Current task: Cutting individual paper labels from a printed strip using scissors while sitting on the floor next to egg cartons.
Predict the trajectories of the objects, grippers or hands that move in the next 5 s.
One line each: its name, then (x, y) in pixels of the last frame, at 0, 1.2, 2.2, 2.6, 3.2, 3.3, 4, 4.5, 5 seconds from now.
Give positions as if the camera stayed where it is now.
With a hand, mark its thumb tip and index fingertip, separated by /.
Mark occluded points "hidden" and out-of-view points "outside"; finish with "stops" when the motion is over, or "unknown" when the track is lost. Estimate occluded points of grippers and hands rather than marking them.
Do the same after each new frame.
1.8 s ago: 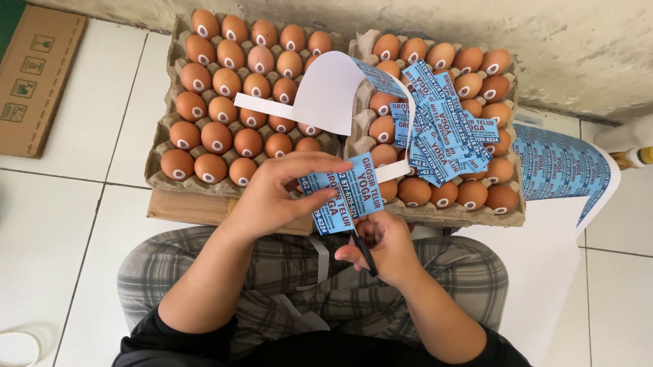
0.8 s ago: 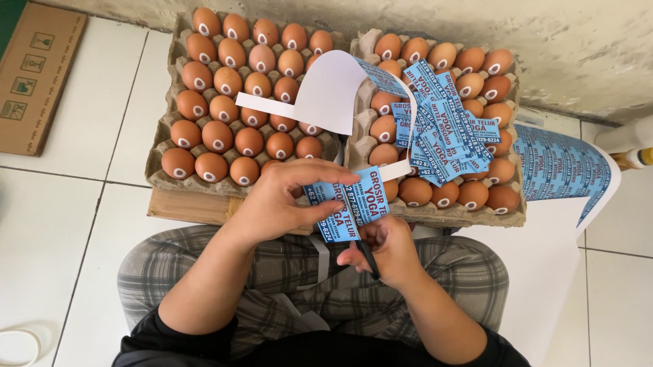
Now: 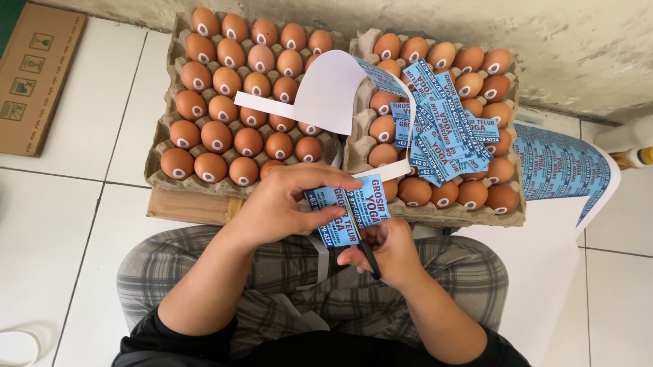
black-handled scissors: (365, 251) (384, 250) (480, 201) (507, 198) (507, 194) (501, 195) (459, 206) (451, 211) (408, 231)
blue paper label: (368, 202) (344, 159) (416, 181) (441, 171) (460, 151) (453, 153) (395, 170) (393, 174) (395, 154)
blue paper label: (333, 218) (318, 190) (391, 199) (415, 189) (453, 172) stops
left hand: (342, 216)/(355, 186) (325, 178)/(322, 132) (380, 179)/(371, 149) (408, 158)/(424, 143) (430, 175)/(405, 129) (421, 182)/(390, 145) (407, 201)/(403, 174) (402, 203)/(397, 175) (410, 193)/(399, 152)
right hand: (336, 257)/(355, 238) (375, 283)/(376, 246) (437, 194)/(464, 170) (463, 190)/(492, 166) (473, 177)/(502, 164) (465, 179)/(495, 166) (420, 201)/(444, 180) (413, 206)/(436, 183) (382, 254)/(386, 201)

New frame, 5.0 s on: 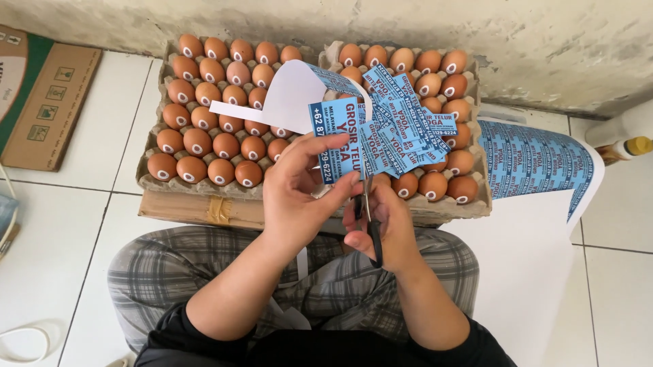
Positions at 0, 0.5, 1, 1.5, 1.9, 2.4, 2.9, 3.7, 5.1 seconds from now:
blue paper label: (338, 141) (344, 145) (347, 147) (348, 146) (347, 145) (344, 143) (337, 148) (344, 165) (355, 181)
left hand: (355, 175)/(340, 138) (361, 180)/(350, 143) (364, 182)/(353, 144) (365, 179)/(356, 143) (366, 179)/(352, 142) (363, 177)/(350, 140) (351, 160)/(346, 125) (360, 176)/(357, 142) (367, 194)/(365, 159)
right hand: (342, 236)/(351, 191) (346, 246)/(353, 202) (347, 243)/(354, 204) (349, 237)/(355, 204) (347, 233)/(356, 205) (345, 231)/(355, 205) (342, 236)/(352, 207) (343, 240)/(354, 209) (350, 240)/(363, 211)

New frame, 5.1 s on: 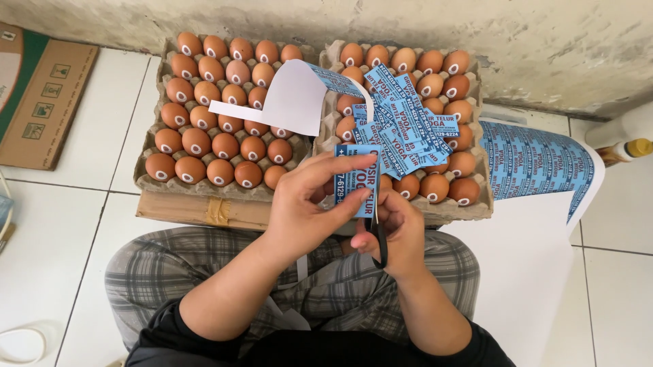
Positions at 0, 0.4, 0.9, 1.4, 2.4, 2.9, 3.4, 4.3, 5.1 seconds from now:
black-handled scissors: (377, 222) (375, 222) (377, 226) (378, 228) (407, 204) (422, 185) (486, 128) (478, 156) (481, 146)
blue paper label: (356, 180) (355, 181) (357, 187) (359, 193) (350, 188) (361, 170) (430, 124) (431, 148) (427, 147)
left hand: (368, 194)/(367, 158) (369, 193)/(369, 159) (372, 201)/(373, 165) (378, 205)/(378, 172) (364, 204)/(361, 165) (316, 177)/(318, 142) (290, 167)/(294, 146) (314, 191)/(312, 164) (313, 188)/(318, 172)
right hand: (350, 240)/(363, 211) (347, 235)/(361, 210) (350, 236)/(364, 208) (349, 239)/(363, 209) (387, 219)/(391, 189) (381, 182)/(408, 169) (453, 131)/(486, 124) (453, 165)/(484, 156) (452, 151)/(483, 139)

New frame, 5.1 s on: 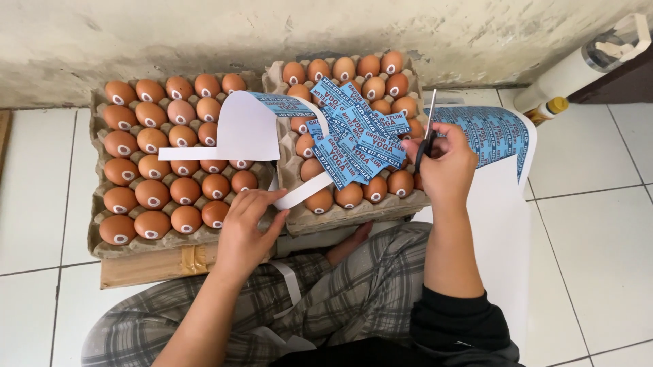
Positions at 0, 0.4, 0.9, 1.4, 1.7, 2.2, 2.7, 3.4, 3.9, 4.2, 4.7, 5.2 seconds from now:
black-handled scissors: (428, 136) (332, 155) (353, 120) (302, 121) (330, 141) (322, 222) (333, 189) (328, 194) (317, 247) (315, 243) (318, 237) (314, 236)
strip of blue labels with white border: (258, 122) (253, 123) (245, 121) (245, 122) (246, 135) (250, 173) (269, 173) (263, 166) (203, 160) (198, 160) (202, 157) (210, 159)
left hand: (286, 209)/(287, 193) (281, 209)/(282, 192) (277, 207)/(275, 189) (279, 209)/(271, 198) (274, 240)/(278, 212) (241, 196)/(194, 152) (282, 222)/(259, 178) (280, 215)/(238, 170) (234, 193)/(183, 149) (226, 193)/(169, 151) (243, 202)/(195, 155) (245, 206)/(198, 157)
right hand: (404, 144)/(428, 128) (314, 176)/(342, 137) (331, 132)/(366, 103) (293, 132)/(305, 102) (295, 144)/(318, 108) (307, 254)/(298, 203) (304, 198)/(316, 166) (308, 194)/(315, 168) (301, 271)/(301, 233) (302, 267)/(304, 237) (302, 257)/(304, 224) (299, 254)/(301, 225)

